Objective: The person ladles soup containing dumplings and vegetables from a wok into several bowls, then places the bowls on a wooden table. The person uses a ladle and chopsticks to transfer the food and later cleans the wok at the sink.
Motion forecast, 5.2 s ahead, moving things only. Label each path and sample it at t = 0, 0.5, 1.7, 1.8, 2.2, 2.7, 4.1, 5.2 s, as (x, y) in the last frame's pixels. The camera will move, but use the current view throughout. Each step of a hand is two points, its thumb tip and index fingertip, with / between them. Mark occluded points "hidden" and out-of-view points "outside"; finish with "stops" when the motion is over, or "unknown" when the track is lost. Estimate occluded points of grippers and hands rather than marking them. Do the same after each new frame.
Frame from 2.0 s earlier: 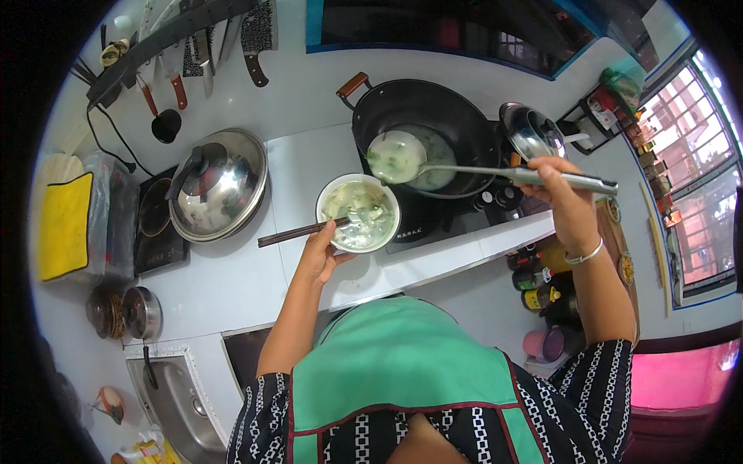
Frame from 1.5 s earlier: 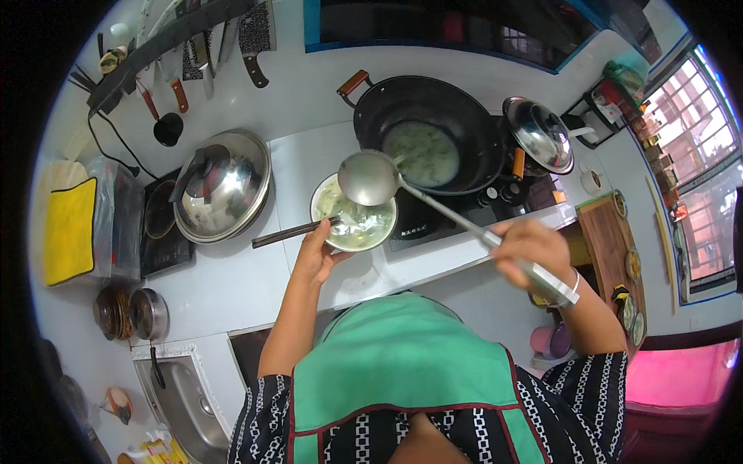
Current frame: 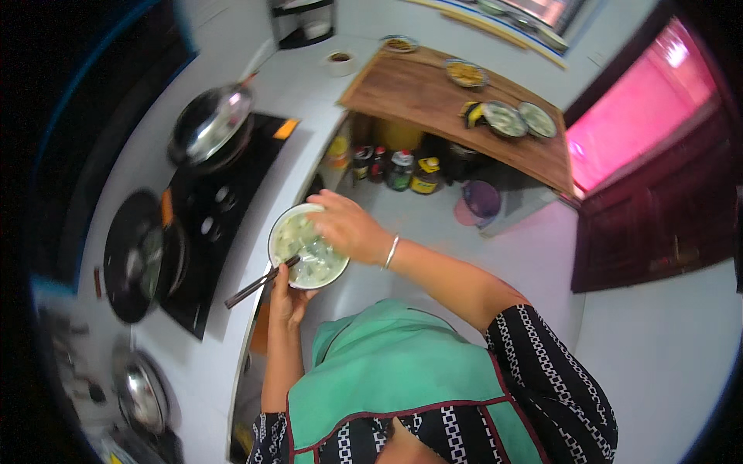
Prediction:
white soup bowl: (309, 246) (411, 139) (431, 93) stops
pair of dark chopsticks: (261, 282) (376, 132) (406, 82) stops
yellow and black cleaning cloth: (472, 114) (472, 114) (472, 114) (472, 114) (472, 114) (472, 114) (359, 240) (185, 375)
left hand: (281, 261)/(297, 251) (383, 141)/(393, 150) (361, 107)/(380, 112) (346, 122)/(364, 122) (306, 233)/(307, 233) (364, 182)/(364, 184) (350, 241)/(347, 237) (186, 372)/(172, 371)
right hand: (321, 231)/(313, 215) (443, 142)/(434, 142) (434, 112)/(426, 113) (411, 121)/(401, 122) (324, 220)/(310, 220) (426, 149)/(429, 140) (367, 222)/(357, 226) (184, 373)/(176, 367)

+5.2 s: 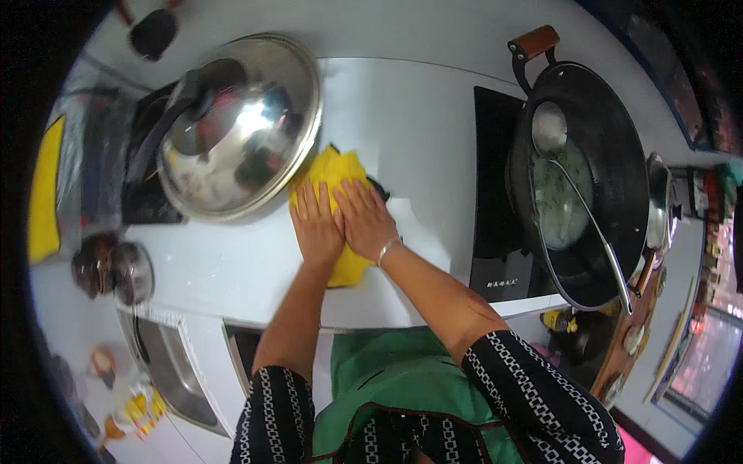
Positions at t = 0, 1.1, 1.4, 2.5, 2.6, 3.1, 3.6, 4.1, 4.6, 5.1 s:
long steel ladle: (582, 203) (582, 203) (582, 203) (582, 203) (581, 216) (599, 325) (584, 389) (608, 358) (633, 313) (630, 305)
black wok with wooden handles: (580, 186) (580, 186) (580, 186) (583, 185) (579, 184) (602, 308) (592, 380) (614, 349) (638, 304) (633, 296)
yellow and black cleaning cloth: (337, 215) (405, 182) (443, 126) (417, 246) stops
left hand: (337, 210)/(322, 182) (406, 171)/(410, 147) (466, 157)/(471, 149) (486, 34)/(471, 32) (510, 34)/(494, 38) (629, 161)/(611, 147) (620, 312)/(612, 309) (637, 295)/(632, 294) (651, 253)/(646, 255) (641, 249)/(637, 251)
right hand: (343, 217)/(339, 192) (415, 191)/(417, 166) (460, 176)/(473, 159) (638, 287)/(631, 274) (636, 268)/(634, 254) (622, 360)/(623, 346) (592, 422)/(596, 414) (611, 389)/(613, 384) (637, 339)/(638, 334) (638, 328)/(639, 323)

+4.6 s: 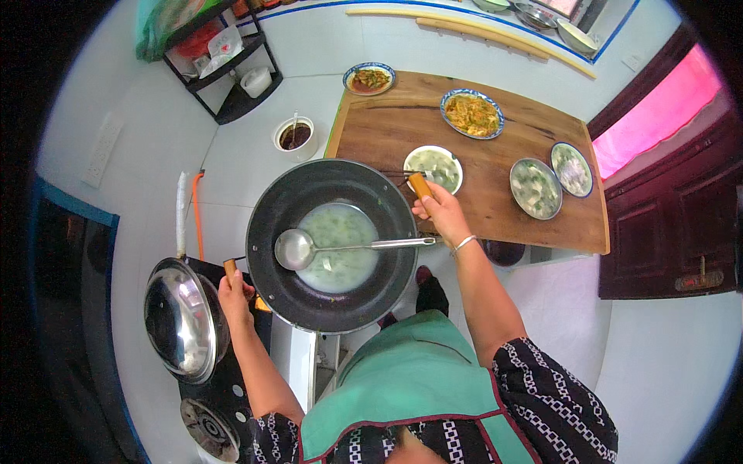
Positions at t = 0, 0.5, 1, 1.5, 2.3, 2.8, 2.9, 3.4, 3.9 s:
white soup bowl: (434, 171) (434, 171) (434, 171) (433, 177) (424, 144) (424, 132) stops
pair of dark chopsticks: (395, 172) hidden hidden hidden (389, 132) (391, 119) stops
long steel ladle: (352, 246) (353, 233) (354, 224) (353, 227) (352, 232) (354, 230) (357, 221) (383, 225) (416, 241)
black wok with wooden handles: (332, 245) (335, 232) (337, 222) (335, 227) (334, 232) (336, 231) (340, 220) (370, 223) (384, 229)
left hand: (236, 269)/(240, 278) (247, 268)/(251, 276) (248, 258)/(252, 266) (246, 254)/(250, 260) (248, 267)/(251, 272) (250, 266)/(252, 271) (253, 263)/(253, 265) (287, 248)/(285, 257) (310, 274)/(307, 284)
right hand: (424, 198)/(421, 183) (414, 181)/(410, 170) (415, 172)/(412, 162) (448, 201)/(443, 192) (436, 165)/(433, 160) (433, 170)/(419, 174) (430, 171)/(420, 173) (459, 200)/(458, 202) (466, 223)/(451, 230)

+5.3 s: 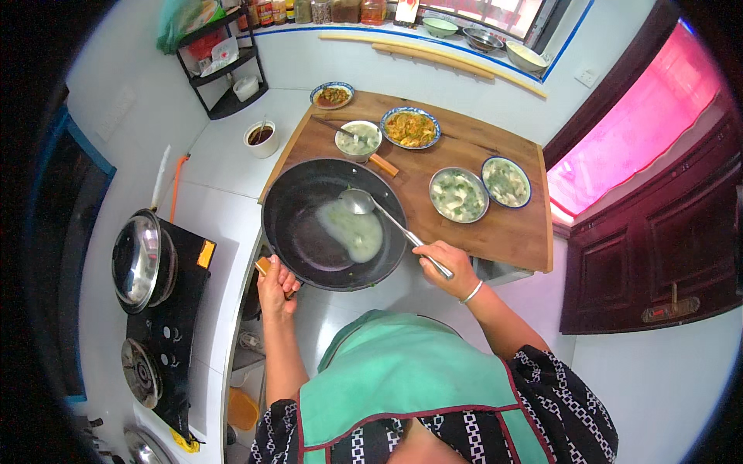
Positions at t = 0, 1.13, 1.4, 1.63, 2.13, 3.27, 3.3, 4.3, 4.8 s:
long steel ladle: (394, 222) (431, 240) (430, 246) (435, 235) (447, 227) (460, 229) (461, 228) (509, 209) (419, 208)
black wok with wooden handles: (334, 224) (366, 220) (366, 220) (367, 220) (366, 221) (368, 223) (368, 222) (365, 225) (356, 218)
left hand: (273, 256)/(274, 265) (302, 233)/(299, 249) (304, 233)/(302, 245) (305, 235)/(302, 247) (306, 238)/(304, 251) (309, 246)/(309, 259) (308, 247)/(308, 259) (302, 251)/(302, 263) (285, 223)/(279, 237)
right hand: (425, 262)/(419, 252) (463, 250)/(458, 245) (475, 236)/(463, 240) (480, 229)/(467, 231) (491, 220)/(477, 224) (506, 225)/(493, 227) (508, 224)/(495, 226) (542, 225)/(535, 221) (448, 244)/(443, 234)

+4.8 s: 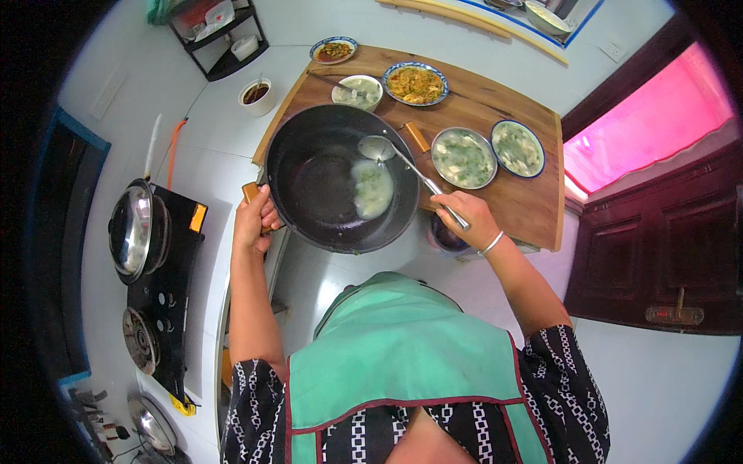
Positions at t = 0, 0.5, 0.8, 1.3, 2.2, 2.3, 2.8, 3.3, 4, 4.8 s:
long steel ladle: (413, 169) (420, 210) (413, 218) (424, 196) (535, 171) (547, 169) (569, 166) (552, 166) (411, 171) (409, 186)
left hand: (266, 185)/(260, 199) (261, 179)/(256, 193) (266, 187)/(261, 201) (268, 197)/(265, 206) (262, 199)/(260, 209) (260, 200)/(258, 211) (259, 200)/(258, 210) (260, 200)/(259, 211) (266, 194)/(263, 206) (264, 191)/(261, 202)
right hand: (444, 212)/(439, 200) (466, 210)/(455, 210) (466, 208)/(453, 211) (478, 190)/(463, 191) (584, 181)/(570, 179) (594, 179)/(581, 178) (584, 177)/(580, 172) (585, 184)/(577, 180) (444, 213)/(438, 200) (469, 168)/(455, 174)

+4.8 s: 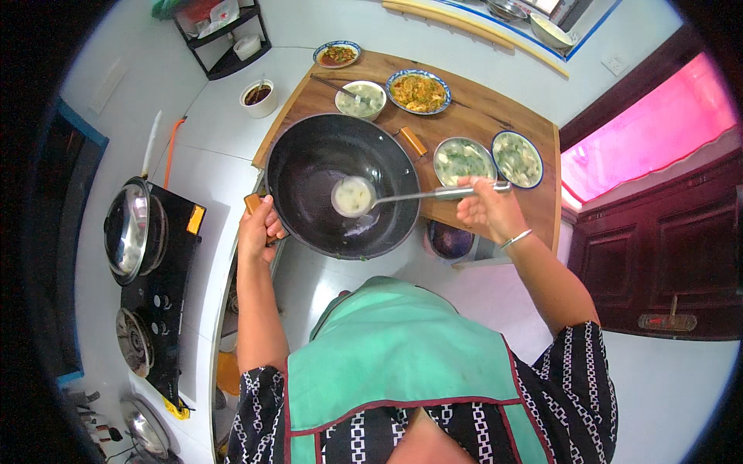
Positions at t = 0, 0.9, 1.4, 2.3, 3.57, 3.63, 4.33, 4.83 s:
long steel ladle: (416, 195) (396, 89) (381, 178) (258, 428) outside stops
black wok with wooden handles: (342, 186) (337, 187) (338, 197) (255, 436) outside stops
left hand: (268, 196)/(265, 207) (269, 202)/(268, 209) (265, 233)/(264, 241) outside outside outside outside outside
right hand: (475, 179)/(461, 184) (423, 124)/(420, 112) (426, 149)/(421, 152) (219, 349)/(214, 339) outside outside outside outside

